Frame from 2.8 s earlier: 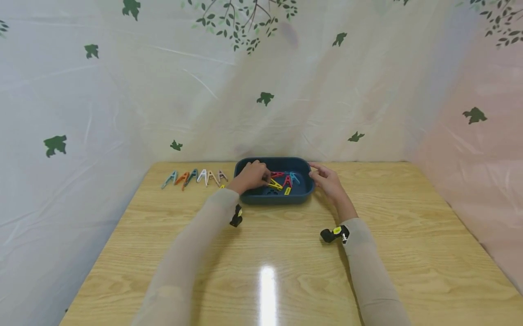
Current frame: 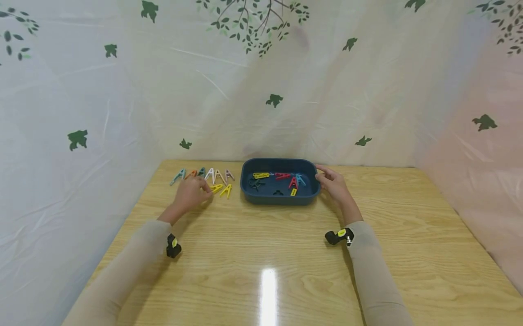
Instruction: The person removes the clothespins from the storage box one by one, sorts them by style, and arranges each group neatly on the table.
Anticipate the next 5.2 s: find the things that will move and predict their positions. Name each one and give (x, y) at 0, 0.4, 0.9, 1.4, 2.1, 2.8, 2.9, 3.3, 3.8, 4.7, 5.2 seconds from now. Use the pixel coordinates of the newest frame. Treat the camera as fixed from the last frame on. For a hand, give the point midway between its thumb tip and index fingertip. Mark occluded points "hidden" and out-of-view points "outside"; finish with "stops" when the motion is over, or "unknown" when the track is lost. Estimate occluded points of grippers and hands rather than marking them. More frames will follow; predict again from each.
yellow clothespin: (261, 176) (261, 176) (261, 176) (261, 176) (261, 176) (261, 176) (261, 176) (263, 175) (264, 177) (263, 173) (239, 170)
left hand: (211, 194) (216, 197) (221, 199) (222, 197) (238, 174) (258, 174) (258, 175) (258, 176) (258, 178) (257, 176) (234, 175)

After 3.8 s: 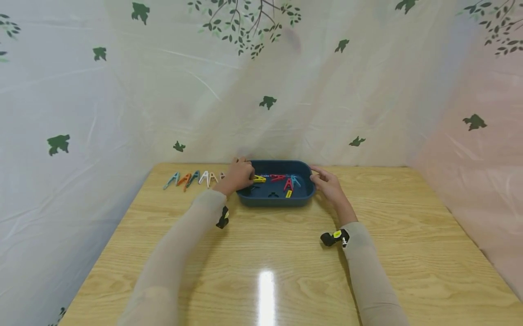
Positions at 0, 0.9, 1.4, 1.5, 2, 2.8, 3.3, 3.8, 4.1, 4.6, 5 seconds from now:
yellow clothespin: (258, 179) (257, 175) (233, 172) (227, 174) (207, 181) (205, 190) (209, 192) (210, 193) (210, 193) (208, 194) (204, 193)
left hand: (253, 180) (252, 178) (228, 177) (222, 179) (201, 186) (198, 194) (204, 198) (208, 201) (205, 199) (199, 197) (196, 198)

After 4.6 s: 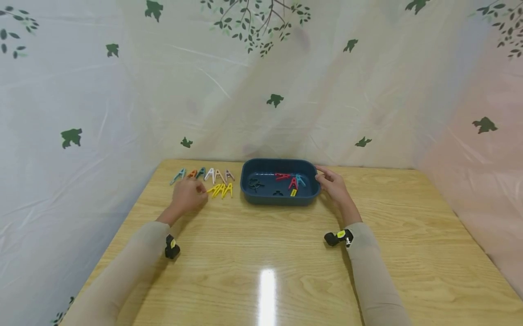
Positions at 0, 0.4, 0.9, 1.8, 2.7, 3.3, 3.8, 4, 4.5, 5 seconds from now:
left hand: (205, 194) (202, 194) (206, 187) (281, 173) (293, 185) (290, 188) (289, 190) (289, 190) (288, 187) (286, 183)

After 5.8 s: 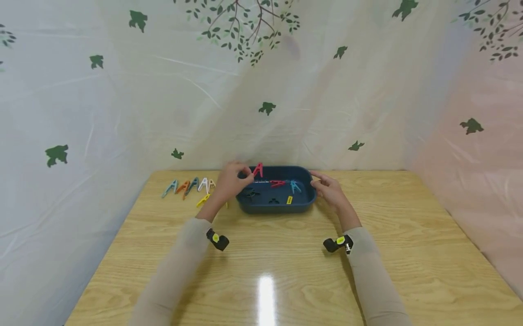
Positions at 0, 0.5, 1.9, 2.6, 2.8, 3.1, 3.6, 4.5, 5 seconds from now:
red clothespin: (258, 170) (237, 174) (193, 189) (194, 195) (195, 196) (197, 198) (198, 199) hidden hidden
left hand: (253, 177) (230, 181) (187, 196) (187, 201) (189, 202) (191, 204) (191, 206) (204, 192) (235, 180)

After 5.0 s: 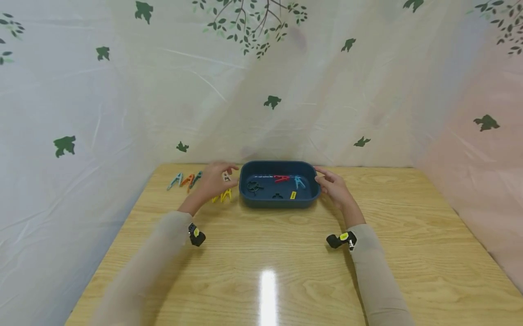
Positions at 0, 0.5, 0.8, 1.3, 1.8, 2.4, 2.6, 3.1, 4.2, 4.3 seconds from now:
left hand: (239, 174) (265, 173) (274, 174) (280, 176) (279, 179) (278, 181) (278, 181) (279, 182) (273, 183) (271, 181)

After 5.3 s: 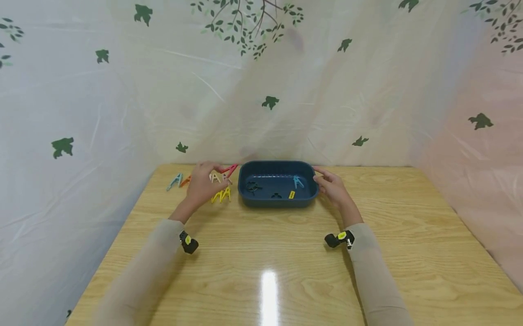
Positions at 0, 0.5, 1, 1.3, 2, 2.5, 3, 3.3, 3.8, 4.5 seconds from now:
red clothespin: (229, 170) (200, 183) (187, 187) (188, 189) (191, 193) (192, 193) (192, 194) (192, 194) (192, 194) hidden
left hand: (225, 176) (197, 188) (185, 193) (186, 195) (188, 199) (190, 202) (189, 202) (189, 201) (190, 198) (222, 173)

